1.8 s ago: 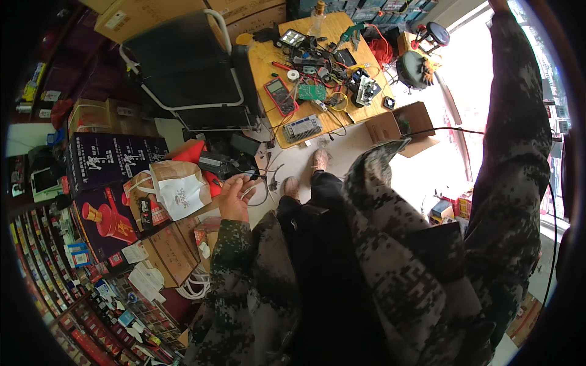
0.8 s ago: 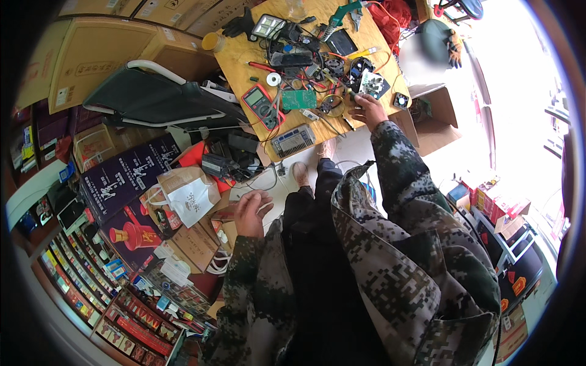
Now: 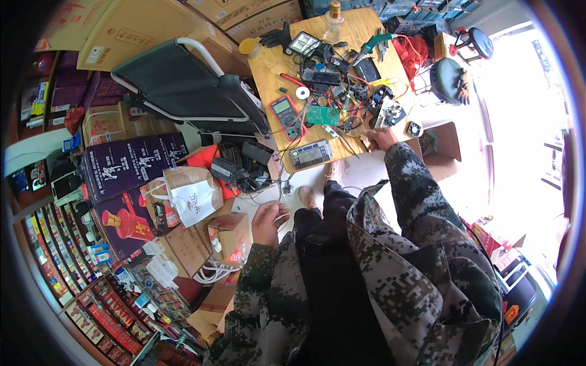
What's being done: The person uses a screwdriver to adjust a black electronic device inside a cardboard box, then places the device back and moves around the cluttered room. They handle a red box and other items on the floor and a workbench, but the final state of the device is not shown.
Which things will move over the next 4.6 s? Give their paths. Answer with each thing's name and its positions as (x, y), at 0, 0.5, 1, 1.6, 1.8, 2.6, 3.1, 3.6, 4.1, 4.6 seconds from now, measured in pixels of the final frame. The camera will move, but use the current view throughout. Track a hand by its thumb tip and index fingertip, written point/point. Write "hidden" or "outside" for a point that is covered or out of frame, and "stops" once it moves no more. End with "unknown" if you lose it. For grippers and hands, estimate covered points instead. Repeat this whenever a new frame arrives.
black display device with cable and blue connector: (321, 77) (321, 77) (321, 77) (321, 77) (325, 78) (311, 82) (198, 284) (264, 357) (270, 359) (266, 361)
left hand: (273, 207)/(277, 204) (253, 221)/(257, 218) (241, 227)/(244, 223) (241, 247)/(243, 244) (261, 241)/(262, 239) (266, 240)/(268, 237) (247, 282)/(253, 274) outside/(266, 362) outside/(273, 362) outside/(272, 361)
right hand: (365, 133)/(369, 140) (378, 122)/(377, 108) unknown

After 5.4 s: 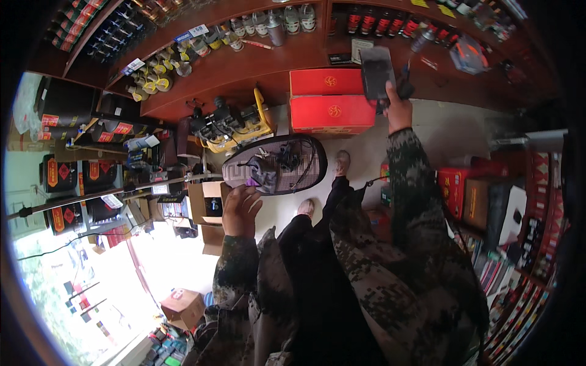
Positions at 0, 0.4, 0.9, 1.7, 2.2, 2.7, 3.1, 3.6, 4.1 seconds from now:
black display device with cable and blue connector: (377, 74) (347, 94) (335, 122) (332, 120) (333, 117) (333, 114) (333, 114) hidden hidden
red cardboard box with flaps: (331, 99) (331, 99) (332, 116) (333, 119) (333, 119) (333, 119) (330, 108) (328, 100) (328, 100)
left hand: (234, 195)/(244, 186) (281, 162)/(282, 158) (327, 140)/(318, 135) (321, 166)/(315, 167) (325, 166)/(320, 166) (333, 155)/(327, 155) (319, 161)/(314, 158) (279, 238)/(275, 234) (288, 289)/(285, 286)
right hand: (387, 86)/(386, 93) (353, 91)/(362, 95) (338, 113)/(348, 119) (323, 124)/(322, 127) (320, 111)/(316, 114) (329, 113)/(325, 117) (336, 150)/(335, 158) (341, 64)/(347, 44) (308, 125)/(309, 106)

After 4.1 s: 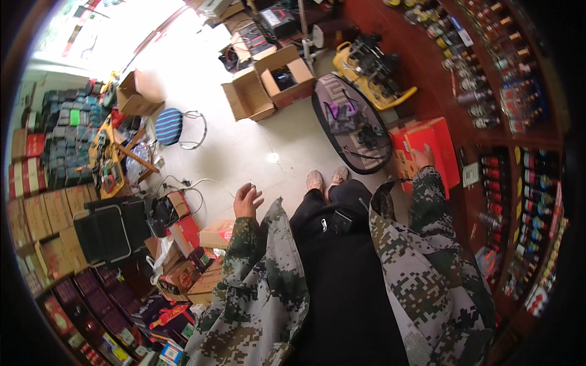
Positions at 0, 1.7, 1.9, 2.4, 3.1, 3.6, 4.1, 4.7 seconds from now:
left hand: (253, 189)/(250, 184) (226, 189)/(224, 186) (219, 189)/(217, 187) (212, 231)/(213, 231) (202, 220)/(205, 220) (200, 235)/(202, 234) (224, 247)/(228, 246) (204, 253)/(207, 253)
right hand: (413, 148)/(424, 143) (266, 102)/(257, 92) (192, 132)/(178, 128) (176, 112)/(171, 108) (165, 146)/(162, 149) (140, 164)/(139, 166) (144, 203)/(145, 205) (143, 207)/(144, 209)

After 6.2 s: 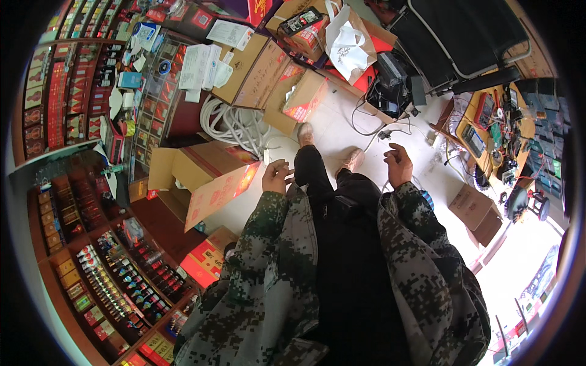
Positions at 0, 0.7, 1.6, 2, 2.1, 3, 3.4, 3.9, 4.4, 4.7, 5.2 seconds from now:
left hand: (284, 167)/(284, 161) (264, 152)/(265, 147) (288, 109)/(290, 106) (350, 147)/(353, 142) (365, 154)/(368, 149) (448, 139)/(449, 139) (440, 128)/(441, 127) (429, 119)/(430, 117) (424, 108)/(425, 106) (463, 135)/(463, 134) (473, 177)/(472, 175)
right hand: (390, 156)/(390, 146) (379, 150)/(381, 141) (372, 216)/(379, 212) (387, 242)/(393, 240) (387, 248)/(392, 246) (441, 261)/(444, 260) (460, 249)/(463, 248) (469, 243)/(473, 241) (466, 249)/(469, 248) (443, 274)/(444, 274) (428, 282)/(428, 282)

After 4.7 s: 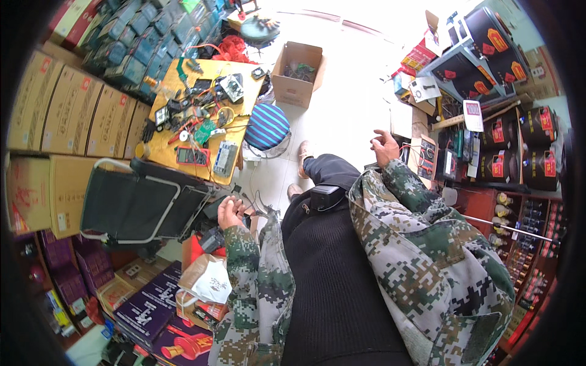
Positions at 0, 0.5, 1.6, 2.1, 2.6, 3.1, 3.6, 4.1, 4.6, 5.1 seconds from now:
open brown cardboard box of wire scraps: (298, 73) (298, 73) (298, 73) (298, 73) (298, 73) (312, 86) (314, 57) (309, 43) (272, 37) (222, 43)
left hand: (230, 202)/(229, 198) (260, 165)/(259, 162) (322, 83)/(320, 84) (318, 83)/(316, 85) (307, 88)/(307, 97) (304, 106)/(307, 113) (322, 70)/(323, 76) (332, 53)/(330, 57) (293, 33)/(293, 39) (239, 40)/(241, 46)
right hand: (374, 140)/(374, 132) (389, 133)/(389, 128) (410, 122)/(410, 121) (412, 112)/(412, 110) (412, 64)/(411, 63) (421, 69)/(420, 68) (412, 61)/(410, 60) (408, 54)/(405, 52) (398, 38)/(395, 37) (381, 22)/(379, 20)

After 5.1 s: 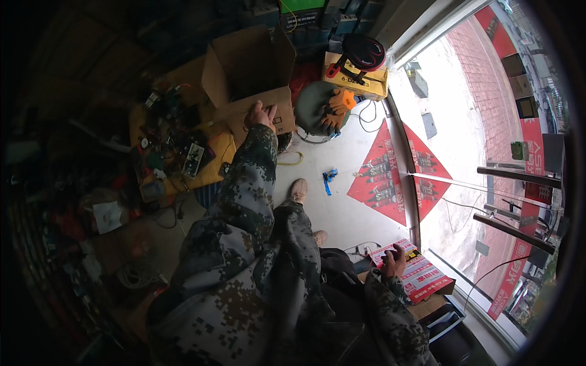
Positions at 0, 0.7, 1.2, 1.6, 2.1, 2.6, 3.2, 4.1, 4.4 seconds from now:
open brown cardboard box of wire scraps: (252, 78) (264, 99) stops
left hand: (258, 102)/(260, 104) (253, 164)/(258, 163) (253, 242)/(249, 238) (261, 281)/(258, 274) (263, 314)/(262, 309) (271, 316)/(271, 310) (268, 294)/(265, 288) (296, 273)/(293, 268) (293, 306)/(290, 302)
right hand: (389, 251)/(394, 245) (397, 208)/(398, 202) (395, 177)/(401, 182) (386, 191)/(388, 192) (334, 209)/(342, 207) (362, 216)/(368, 211) (404, 198)/(408, 198) (356, 119)/(358, 113) (292, 185)/(287, 182)

